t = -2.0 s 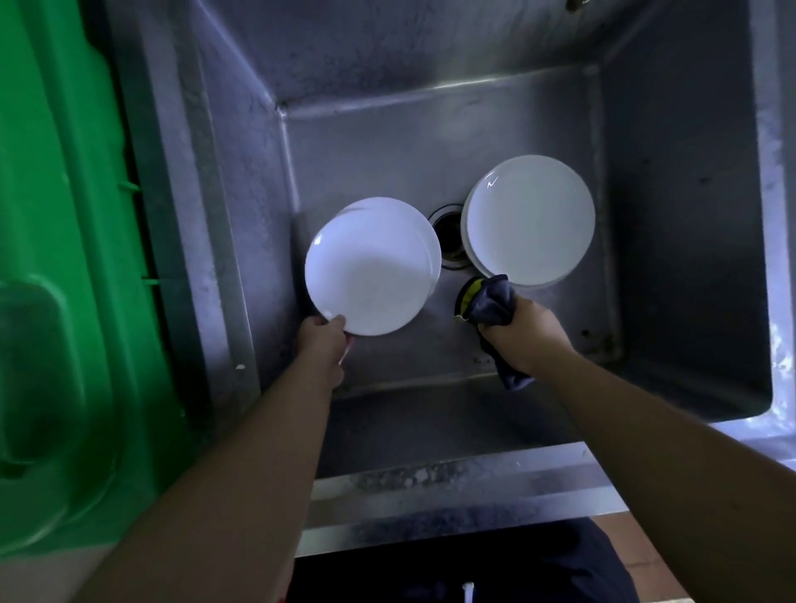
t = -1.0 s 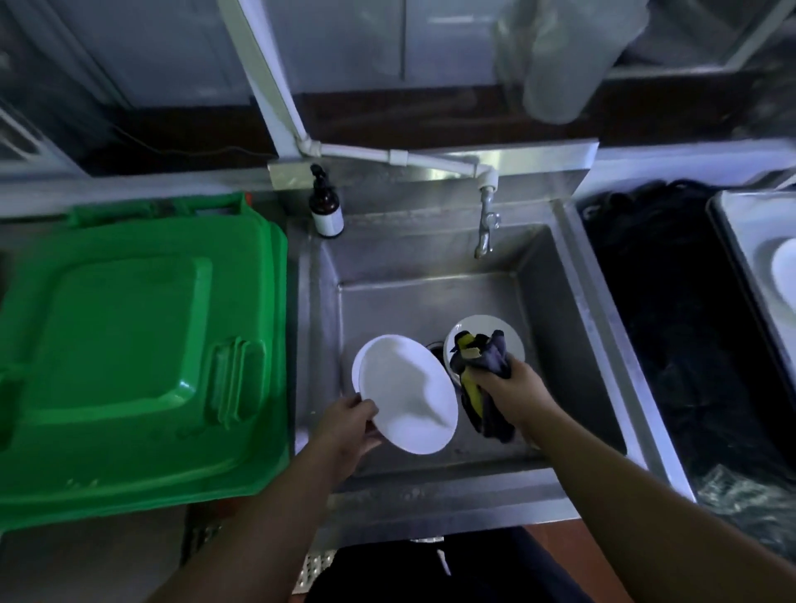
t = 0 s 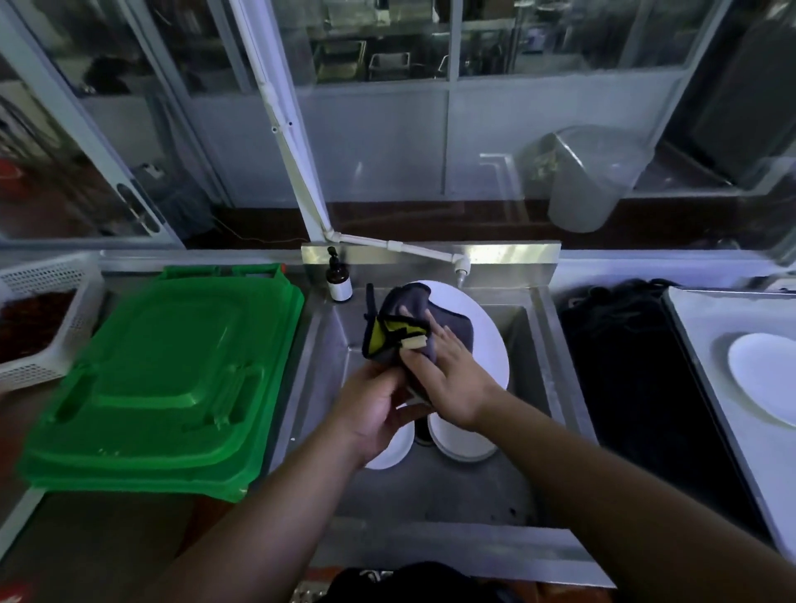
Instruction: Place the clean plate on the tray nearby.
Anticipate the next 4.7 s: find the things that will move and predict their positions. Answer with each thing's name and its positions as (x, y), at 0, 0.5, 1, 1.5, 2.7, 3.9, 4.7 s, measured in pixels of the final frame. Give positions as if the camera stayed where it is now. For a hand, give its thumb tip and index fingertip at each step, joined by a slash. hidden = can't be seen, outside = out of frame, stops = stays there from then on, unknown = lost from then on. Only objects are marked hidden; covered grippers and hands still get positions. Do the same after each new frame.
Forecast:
white round plate: (448, 348) (399, 303) (399, 314) (390, 309) (373, 301) (370, 269) (371, 271)
dark gray and yellow cloth: (414, 329) (428, 306) (377, 285) (428, 279) (437, 306) (430, 303) (417, 313)
left hand: (415, 376)/(433, 360) (375, 344)/(386, 320) (373, 353)/(388, 338) (368, 344)/(379, 320) (330, 292)/(337, 292) (337, 286)/(349, 282) (336, 281)/(348, 283)
right hand: (406, 345)/(398, 311) (423, 306)/(427, 297) (365, 292)/(357, 246) (422, 262)/(429, 260) (426, 279)/(422, 289) (408, 274)/(409, 281) (406, 286)/(403, 291)

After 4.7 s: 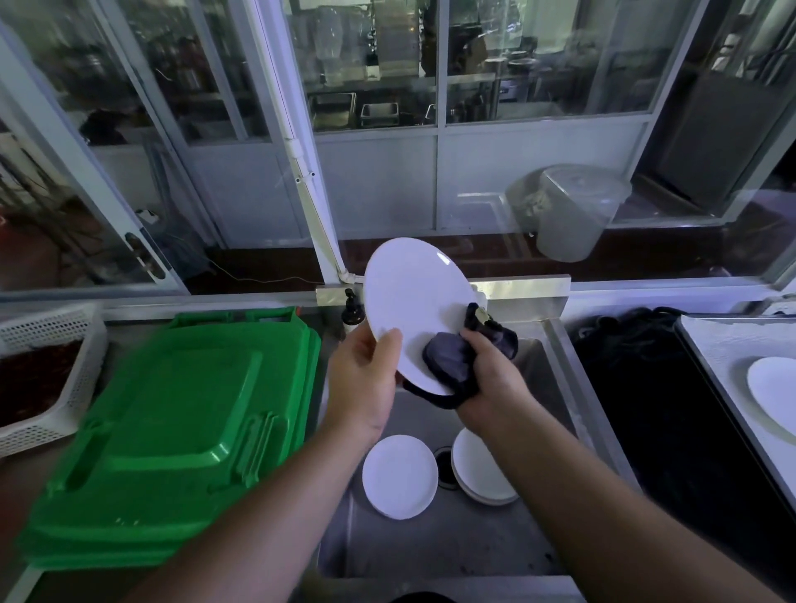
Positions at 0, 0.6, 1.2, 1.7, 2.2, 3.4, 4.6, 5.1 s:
white round plate: (422, 317) (423, 327) (427, 332) (424, 315) (433, 343) (415, 341) (428, 325) (423, 312)
dark gray and yellow cloth: (463, 356) (484, 335) (486, 340) (466, 357) (489, 365) (491, 326) (498, 351) (493, 339)
left hand: (398, 331)/(409, 332) (383, 310)/(395, 314) (373, 290)/(397, 307) (424, 337)/(417, 331) (414, 401)/(436, 343) (374, 317)/(387, 317) (402, 322)/(409, 314) (395, 298)/(399, 294)
right hand: (451, 330)/(444, 334) (464, 314)/(462, 317) (466, 322)/(461, 324) (449, 333)/(443, 339) (471, 345)/(471, 351) (482, 298)/(468, 313) (491, 314)/(469, 326) (483, 302)/(461, 317)

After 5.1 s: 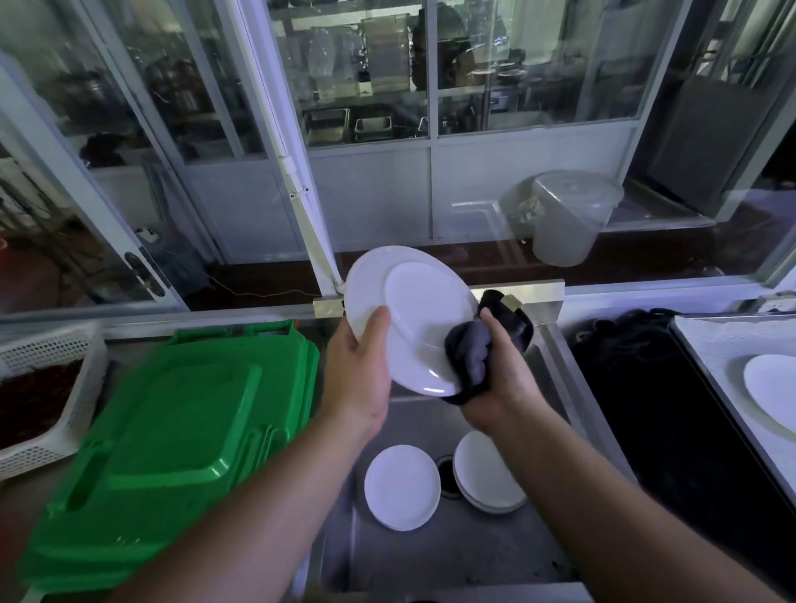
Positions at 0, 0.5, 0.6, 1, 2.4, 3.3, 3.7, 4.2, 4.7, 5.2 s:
white round plate: (414, 321) (418, 346) (417, 343) (412, 330) (412, 327) (431, 333) (430, 338) (448, 347) (441, 343) (446, 358)
dark gray and yellow cloth: (484, 346) (494, 336) (491, 332) (480, 356) (482, 350) (492, 362) (452, 354) (474, 316) (471, 349) (521, 359)
left hand: (386, 308)/(390, 304) (366, 294)/(383, 298) (363, 295)/(376, 297) (380, 325)/(382, 312) (370, 296)/(381, 296) (410, 352)/(419, 343) (436, 359)/(441, 364) (440, 377)/(445, 375) (432, 399)/(437, 398) (396, 414)/(439, 376)
right hand: (472, 309)/(452, 325) (473, 309)/(452, 326) (469, 301)/(451, 321) (473, 316)/(444, 324) (468, 311)/(444, 324) (487, 325)/(473, 354) (436, 327)/(433, 349) (461, 286)/(455, 302) (476, 303)/(447, 320) (499, 351)/(487, 355)

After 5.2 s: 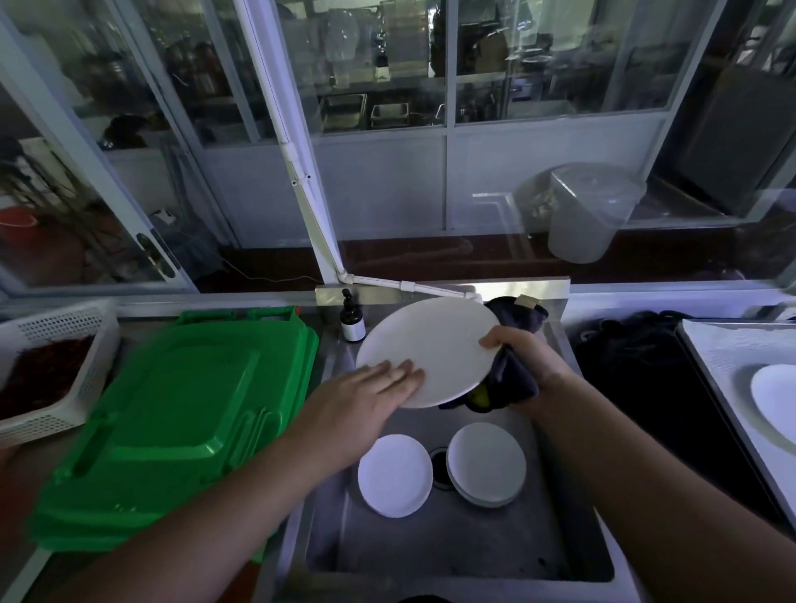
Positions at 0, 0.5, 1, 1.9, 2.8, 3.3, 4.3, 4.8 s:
white round plate: (429, 352) (468, 356) (514, 372) outside hidden outside outside outside
dark gray and yellow cloth: (504, 357) (553, 372) (622, 425) outside hidden hidden outside outside
left hand: (378, 405)/(422, 369) (394, 358)/(409, 359) (438, 358)/(452, 357) outside outside outside outside outside
right hand: (483, 348)/(470, 352) (525, 363)/(503, 364) (600, 375)/(572, 376) outside unknown

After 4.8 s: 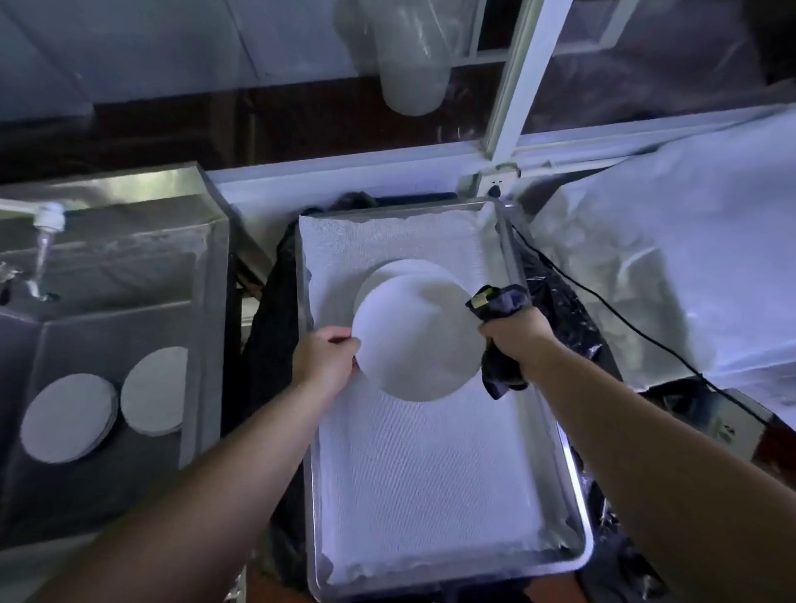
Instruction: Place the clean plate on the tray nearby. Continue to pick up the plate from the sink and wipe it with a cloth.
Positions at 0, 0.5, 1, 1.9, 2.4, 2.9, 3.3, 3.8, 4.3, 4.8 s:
white round plate: (419, 337) (411, 318) (412, 318) (411, 296) stops
dark gray and yellow cloth: (500, 332) (479, 306) (481, 309) (514, 371) (438, 505) outside outside outside outside outside
left hand: (355, 343)/(356, 332) (355, 316)/(355, 310) (354, 315)/(359, 316) (354, 381)/(361, 390) (329, 594)/(318, 585) outside outside outside outside outside
right hand: (482, 327)/(493, 325) (472, 304)/(480, 305) (466, 303)/(481, 307) (506, 366)/(519, 378) (457, 502)/(452, 513) outside outside outside outside outside

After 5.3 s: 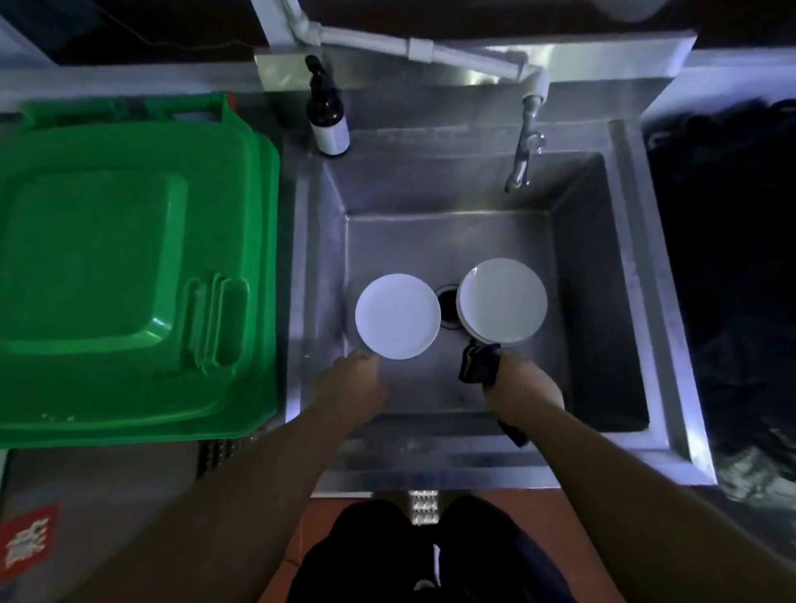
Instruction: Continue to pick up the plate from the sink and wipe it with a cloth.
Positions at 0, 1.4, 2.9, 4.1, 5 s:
dark gray and yellow cloth: (485, 375) (477, 354) (502, 298) (500, 149) (528, 91)
white round plate: (398, 316) (398, 314) (396, 302) (535, 255) (551, 214)
left hand: (376, 383)/(376, 366) (382, 346)/(377, 349) (361, 332)/(373, 315) (488, 304)/(532, 297) (508, 278)/(567, 279)
right hand: (497, 381)/(493, 378) (475, 354)/(479, 352) (485, 283)/(497, 295) (464, 192)/(453, 105) (509, 100)/(468, 11)

